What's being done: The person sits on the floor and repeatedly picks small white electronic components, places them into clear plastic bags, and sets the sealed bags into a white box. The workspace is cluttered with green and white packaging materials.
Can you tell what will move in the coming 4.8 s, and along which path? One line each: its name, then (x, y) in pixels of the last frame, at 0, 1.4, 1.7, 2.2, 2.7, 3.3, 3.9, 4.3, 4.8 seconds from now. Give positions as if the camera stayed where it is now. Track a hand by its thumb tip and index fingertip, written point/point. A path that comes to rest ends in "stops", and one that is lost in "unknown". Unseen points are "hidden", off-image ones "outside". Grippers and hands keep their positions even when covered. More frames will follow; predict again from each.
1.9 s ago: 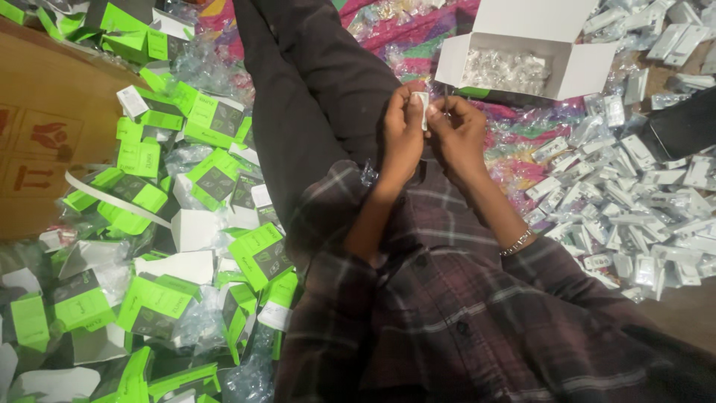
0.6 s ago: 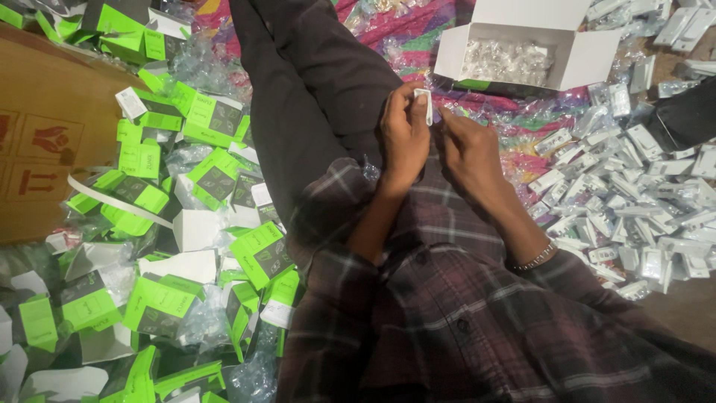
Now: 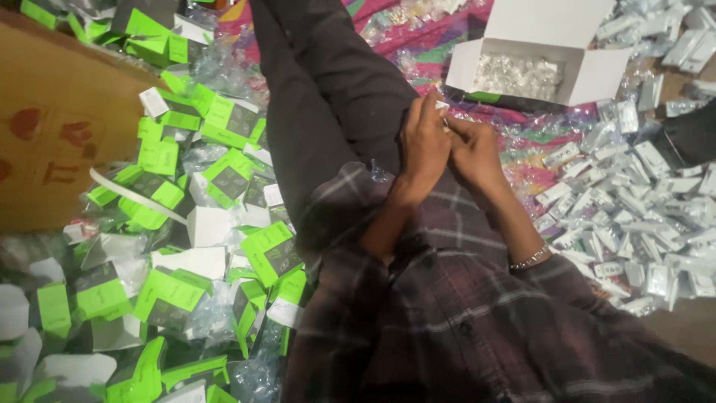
left hand: (439, 117)/(439, 92) (454, 115)/(451, 106) (439, 108)/(444, 103) (444, 108)/(445, 105) (451, 111)/(452, 112) (448, 111)/(454, 108) (439, 120)/(442, 108) (437, 114)/(441, 102) (438, 93)/(447, 82)
right hand: (447, 134)/(439, 122) (476, 93)/(476, 93) (457, 118)/(458, 101) (455, 124)/(458, 117) (459, 120)/(462, 109) (458, 119)/(462, 110) (457, 104)/(456, 109) (461, 83)/(458, 92) (462, 87)/(455, 94)

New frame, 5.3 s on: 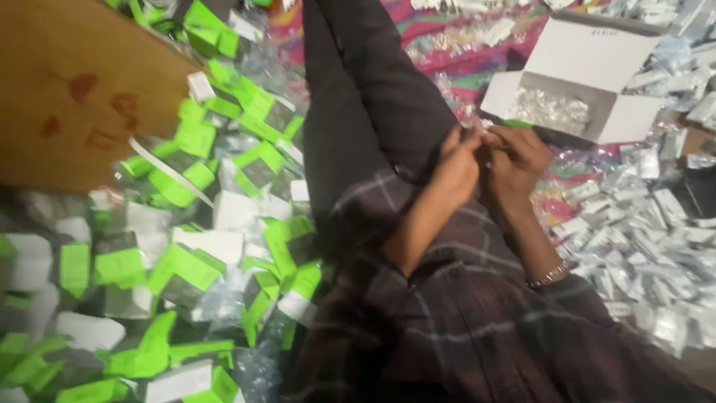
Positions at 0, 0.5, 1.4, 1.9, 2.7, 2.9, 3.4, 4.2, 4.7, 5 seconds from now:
small white electronic component: (468, 129) (475, 146) (483, 147) (481, 148) (461, 162) (464, 158) hidden hidden hidden hidden
left hand: (479, 130)/(478, 119) (482, 141)/(483, 128) (483, 159)/(498, 127) (485, 148)/(494, 154) (470, 143)/(490, 138) (468, 138)/(482, 127) (465, 137)/(462, 116) (482, 137)/(493, 126) stops
right hand: (493, 140)/(491, 133) (506, 129)/(498, 133) (545, 81)/(535, 89) (481, 165)/(485, 140) (533, 152)/(541, 154) (549, 133)/(561, 130) (497, 178)/(499, 168) (545, 238)/(528, 219) (568, 232)/(572, 218) (505, 169)/(497, 147)

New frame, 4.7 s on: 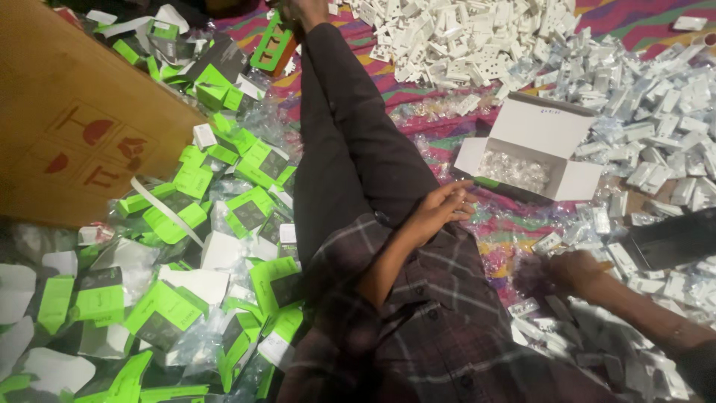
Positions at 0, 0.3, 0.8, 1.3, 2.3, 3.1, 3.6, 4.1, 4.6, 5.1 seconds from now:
small white electronic component: hidden (475, 183) (478, 188) (459, 188) (454, 187) (465, 188) (462, 183) (457, 187) (454, 195) (449, 199)
small screwdriver: (593, 268) hidden hidden hidden (485, 215) (477, 188) (483, 188) (489, 187) (496, 187) (506, 181)
left hand: (460, 193)/(471, 184) (460, 190)/(468, 179) (467, 196)/(476, 192) (462, 188)/(468, 178) (455, 189)/(458, 175) (467, 197)/(467, 179) (458, 193)/(464, 176) (470, 192)/(455, 181) stops
right hand: (545, 285)/(548, 271) (481, 221)/(473, 201) (491, 205)/(484, 193) (472, 202)/(459, 202) (480, 222)/(478, 207) (473, 197)/(471, 196) (468, 193)/(468, 189) (471, 188)/(467, 190) (483, 176)/(475, 188) (496, 166)/(486, 172)

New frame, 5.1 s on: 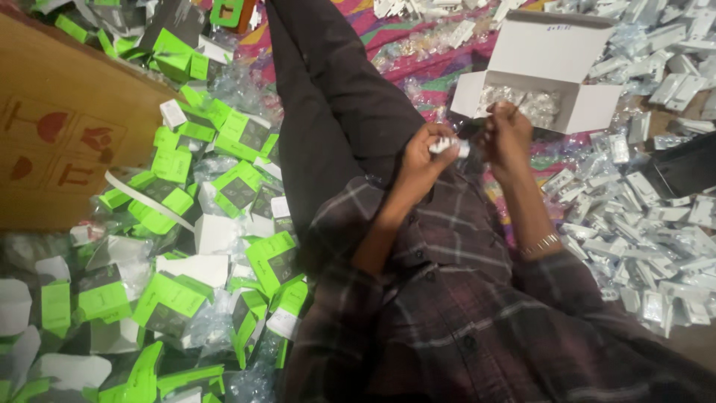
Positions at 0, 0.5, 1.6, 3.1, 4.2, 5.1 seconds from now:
small white electronic component: (449, 147) (445, 139) (450, 139) (463, 143) (459, 139) (449, 139)
small screwdriver: (510, 118) hidden hidden hidden (484, 177) (489, 154)
left hand: (456, 149)/(451, 130) (456, 140)/(451, 126) (453, 138)/(447, 124) (448, 136)/(454, 129) (465, 149)/(459, 119) (459, 144)/(450, 129)
right hand: (498, 103)/(487, 111) (460, 154)/(457, 142) (462, 148)/(464, 142) (486, 145)/(490, 146) (472, 145)/(473, 145) (489, 144)/(483, 139)

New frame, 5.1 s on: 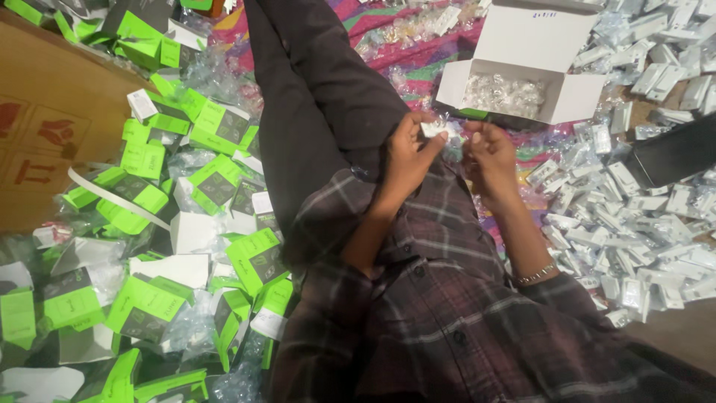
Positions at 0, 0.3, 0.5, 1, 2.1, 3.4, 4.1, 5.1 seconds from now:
small white electronic component: hidden hidden hidden hidden hidden hidden (544, 184) (438, 132)
small screwdriver: (474, 144) (475, 137) (476, 132) (487, 126) hidden hidden hidden (491, 155)
left hand: (444, 135)/(435, 120) (450, 136)/(436, 119) (453, 133)/(446, 118) (448, 134)/(442, 118) (430, 125)/(442, 106) (455, 128)/(462, 113) (453, 134)/(462, 123) (427, 116)/(447, 102)
right hand: (474, 135)/(468, 130) (454, 128)/(460, 129) (463, 123)/(463, 126) (485, 108)/(482, 119) (490, 114)/(491, 123) (533, 181)/(544, 160) (547, 201)/(540, 168) (490, 159)/(489, 140)

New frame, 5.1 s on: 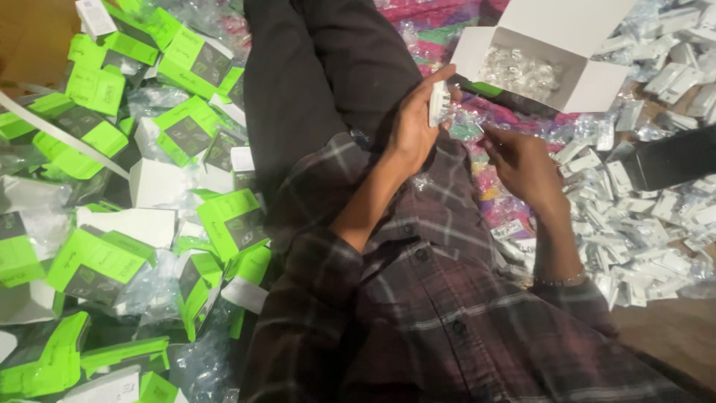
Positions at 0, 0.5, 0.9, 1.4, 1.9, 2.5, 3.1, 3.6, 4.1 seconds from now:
small white electronic component: (439, 103) (438, 106) (433, 110) (429, 105) (425, 102) (427, 102) (425, 96) (416, 98) (429, 91)
small screwdriver: (488, 135) (460, 121) hidden hidden hidden (457, 96) hidden hidden hidden
left hand: (430, 83)/(453, 72) (444, 100)/(443, 89) (445, 116)/(441, 97) (433, 98)/(438, 91) (439, 101)/(440, 95) (419, 96)/(427, 73) (417, 91)/(424, 69) (404, 86)/(414, 73) (424, 89)/(425, 70)
right hand: (487, 139)/(489, 119) (461, 129)/(456, 117) (443, 138)/(446, 128) (438, 130)/(446, 112) (436, 114)/(444, 110) (448, 93)/(441, 101) (431, 117)/(435, 96) (514, 166)/(510, 174) (481, 110)/(477, 108)

